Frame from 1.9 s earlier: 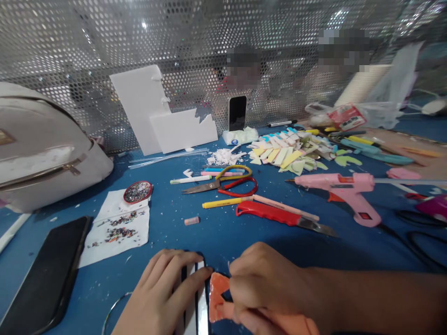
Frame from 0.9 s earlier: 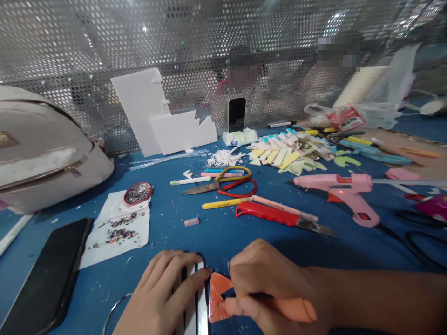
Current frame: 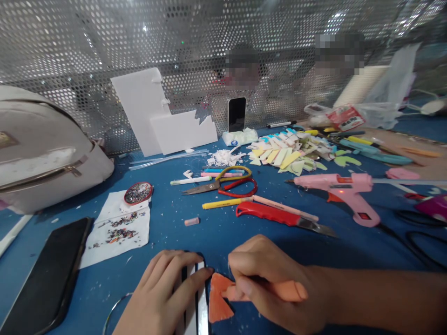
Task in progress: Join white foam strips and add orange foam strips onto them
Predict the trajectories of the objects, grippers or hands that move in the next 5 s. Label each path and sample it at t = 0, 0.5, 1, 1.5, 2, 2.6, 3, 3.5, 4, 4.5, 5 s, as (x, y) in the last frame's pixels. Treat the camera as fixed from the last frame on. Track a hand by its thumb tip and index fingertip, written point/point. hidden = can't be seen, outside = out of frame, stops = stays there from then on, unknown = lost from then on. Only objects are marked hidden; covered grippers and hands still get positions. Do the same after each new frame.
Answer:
orange marker pen: (266, 292) (262, 271) (261, 289) (260, 280) (269, 324) (264, 316) (260, 288) (263, 315) (261, 287) (274, 313) (271, 312)
left hand: (199, 301)/(210, 271) (208, 321)/(210, 270) (205, 334)/(209, 268) (207, 326)/(210, 270) outside/(210, 268) (209, 333)/(209, 267) (205, 334)/(209, 267) outside/(208, 268) (206, 332)/(210, 265) (206, 315)/(208, 267) outside/(209, 266)
right hand: (243, 277)/(261, 293) (241, 257)/(256, 280) (237, 276)/(256, 292) (236, 265)/(254, 282) (244, 324)/(266, 329) (235, 307)/(254, 315) (236, 274)/(249, 291) (236, 307)/(254, 312) (239, 273)/(254, 292) (248, 309)/(267, 322) (245, 302)/(259, 319)

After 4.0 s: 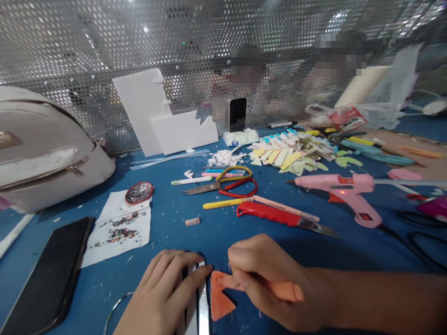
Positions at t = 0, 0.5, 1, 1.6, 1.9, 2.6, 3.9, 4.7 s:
orange marker pen: (262, 287) (274, 313) (272, 312) (270, 298) (278, 321) (277, 298) (259, 284) (264, 287)
left hand: (207, 332)/(211, 265) (206, 315)/(209, 267) outside/(210, 266) outside/(210, 267) outside/(209, 268) (210, 323)/(210, 270) outside/(208, 265) outside/(206, 266)
right hand: (240, 273)/(255, 291) (248, 309)/(268, 322) (245, 302)/(260, 319) (245, 284)/(255, 303) (254, 317)/(273, 328) (252, 281)/(264, 305) (234, 272)/(252, 280) (240, 276)/(254, 289)

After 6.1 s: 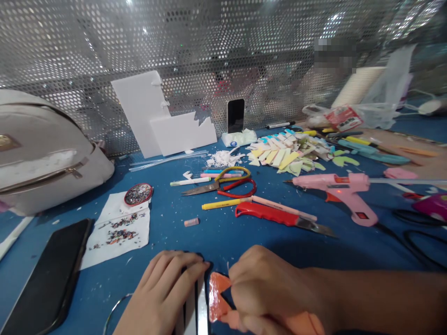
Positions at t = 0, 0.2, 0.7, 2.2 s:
orange marker pen: (272, 323) (264, 282) (270, 308) (266, 281)
left hand: outside/(208, 267) outside/(207, 266) (212, 333)/(208, 266) outside/(208, 266)
right hand: (248, 321)/(271, 327) (241, 267)/(258, 285) (246, 301)/(267, 305) (238, 266)/(264, 280)

